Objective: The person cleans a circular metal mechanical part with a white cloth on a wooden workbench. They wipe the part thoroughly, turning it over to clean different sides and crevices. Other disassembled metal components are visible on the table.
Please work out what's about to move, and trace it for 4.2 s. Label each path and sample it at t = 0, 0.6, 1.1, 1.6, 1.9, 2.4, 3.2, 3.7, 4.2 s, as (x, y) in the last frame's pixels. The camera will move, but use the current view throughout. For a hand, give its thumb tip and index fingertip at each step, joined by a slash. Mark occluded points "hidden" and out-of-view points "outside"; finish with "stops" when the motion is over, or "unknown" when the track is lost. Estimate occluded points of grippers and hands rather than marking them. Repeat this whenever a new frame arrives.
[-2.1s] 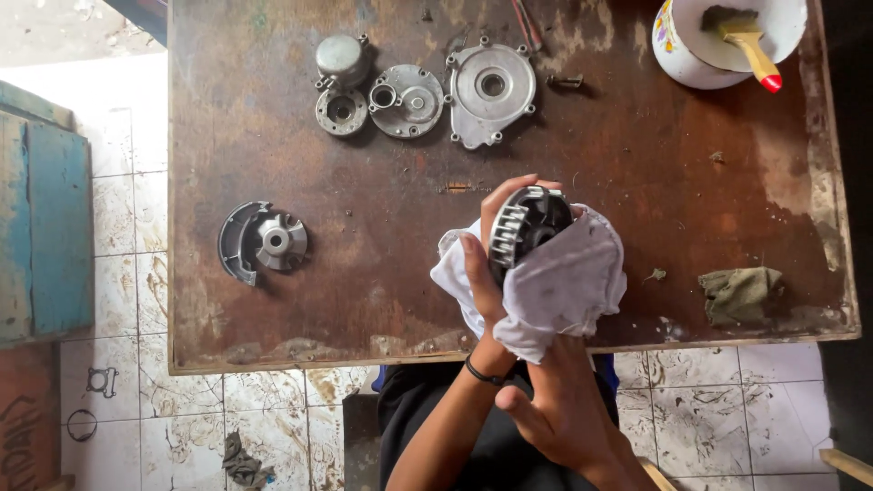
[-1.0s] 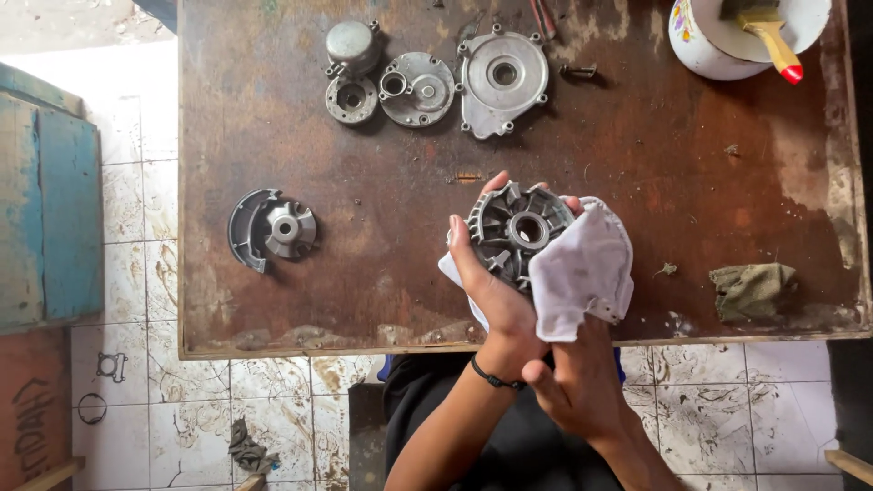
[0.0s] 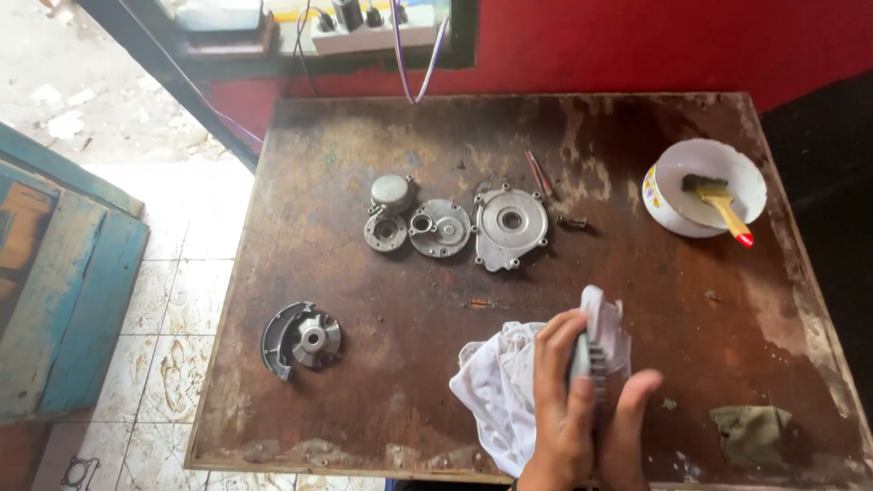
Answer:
round finned metal pulley: (587, 371) (537, 329) (577, 313) (630, 336) (625, 335) (609, 326) (632, 329) (591, 312) (524, 302)
white cloth: (511, 382) (557, 330) (587, 360) (562, 348) (555, 352) (562, 328) (560, 358) (511, 338) (528, 331)
left hand: (583, 375)/(585, 316) (503, 307)/(557, 281) (571, 357)/(553, 306) (507, 359)/(459, 330) (466, 337)/(486, 322) (586, 376)/(578, 321) (435, 336)/(454, 314) (631, 342)/(585, 267) (465, 286)/(532, 251)
right hand: (662, 378)/(586, 329) (539, 347)/(562, 288) (620, 300)/(580, 279) (658, 307)/(618, 279) (675, 314)/(613, 304) (614, 352)/(604, 321) (633, 308)/(602, 297) (622, 321)/(585, 296) (526, 358)/(537, 332)

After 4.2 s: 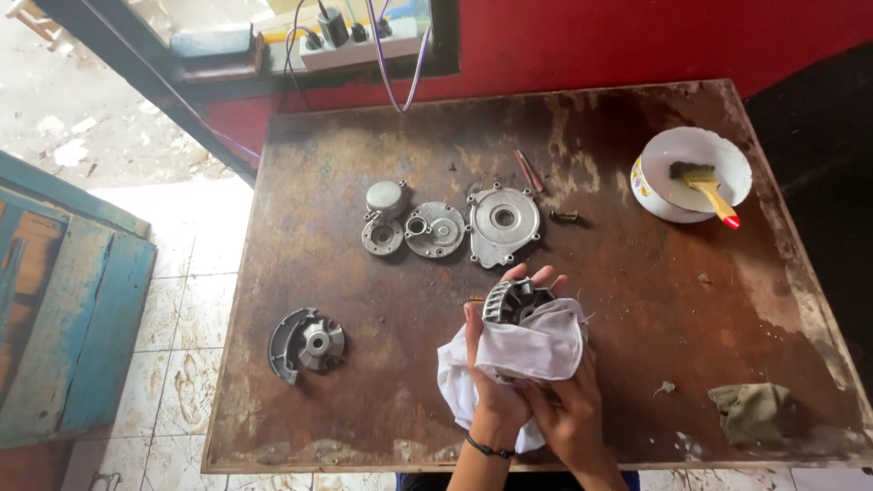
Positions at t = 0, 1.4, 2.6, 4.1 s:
round finned metal pulley: (518, 325) (505, 330) (532, 355) (534, 350)
white cloth: (525, 355) (618, 390) (593, 384) (605, 354)
left hand: (461, 310)/(524, 274) (445, 315)/(496, 260) (476, 322)/(544, 295) (486, 314)/(553, 292)
right hand: (525, 383)/(534, 355) (675, 337)/(620, 289) (609, 362)/(599, 341) (602, 353)/(592, 334)

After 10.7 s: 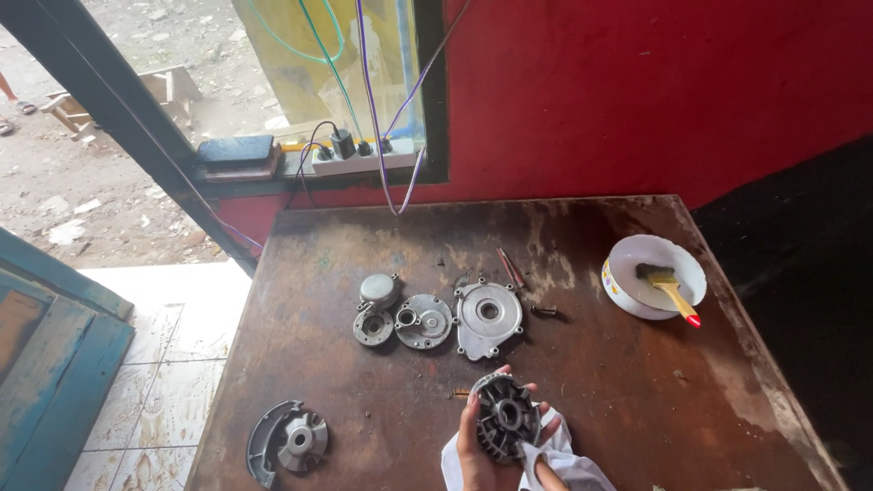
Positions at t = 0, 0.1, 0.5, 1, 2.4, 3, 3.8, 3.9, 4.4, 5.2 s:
white cloth: hidden (573, 472) (574, 485) (563, 482) (564, 485) outside outside outside outside outside
left hand: (471, 395)/(501, 369) (469, 396)/(513, 370) (465, 400)/(512, 375) (453, 394)/(501, 367) (457, 413)/(499, 367) (463, 417)/(504, 372) (461, 416)/(503, 373) (454, 413)/(496, 370) (464, 401)/(519, 369) (449, 403)/(507, 371)

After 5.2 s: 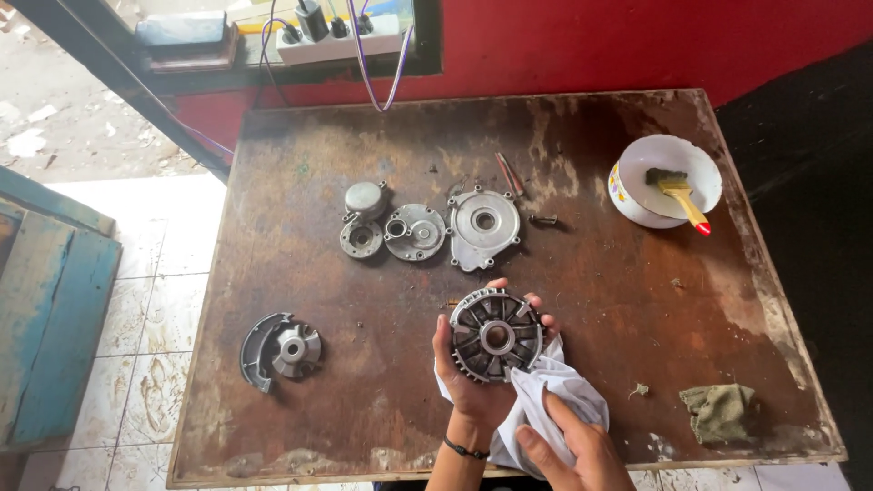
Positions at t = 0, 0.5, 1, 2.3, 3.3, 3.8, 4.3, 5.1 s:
round finned metal pulley: (495, 336) (511, 343) (510, 345) (495, 344) (497, 342) (503, 334) (493, 338) (484, 339)
white cloth: (550, 406) (555, 404) (559, 405) (553, 407) (549, 405) (551, 399) (531, 412) (548, 396)
left hand: (441, 314)/(505, 282) (454, 319)/(519, 290) (451, 319)/(517, 290) (438, 320)/(502, 288) (446, 313)/(507, 290) (456, 309)/(513, 288) (445, 316)/(506, 288) (444, 338)/(485, 287)
right hand: (522, 424)/(528, 380) (528, 415)/(534, 377) (521, 427)/(536, 381) (513, 431)/(530, 381) (490, 416)/(502, 378) (496, 407)/(501, 372) (542, 371)/(548, 357) (510, 424)/(523, 376)

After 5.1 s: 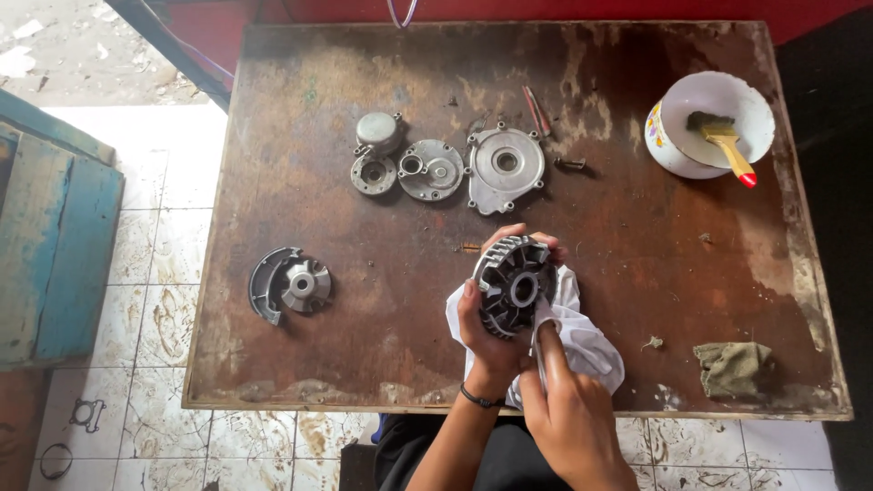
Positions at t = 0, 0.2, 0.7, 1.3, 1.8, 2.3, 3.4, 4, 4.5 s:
round finned metal pulley: (516, 286) (520, 284) (551, 289) (545, 295) (520, 281) (526, 280) (514, 272) (527, 281) (544, 276)
white cloth: (573, 344) (552, 356) (501, 327) (549, 370) (571, 345) (562, 342) (567, 321) (575, 362) (532, 333)
left hand: (472, 284)/(519, 228) (473, 274)/(528, 228) (526, 277)/(572, 240) (502, 267)/(573, 242) (470, 253)/(536, 223) (464, 249)/(545, 221) (483, 278)/(517, 220) (454, 253)/(537, 229) (514, 277)/(555, 230)
right hand: (530, 369)/(547, 322) (546, 362)/(553, 326) (554, 315)/(561, 288) (574, 345)/(552, 329) (511, 361)/(512, 331) (522, 340)/(514, 321) (509, 345)/(517, 313) (601, 350)/(572, 338) (538, 344)/(541, 313)

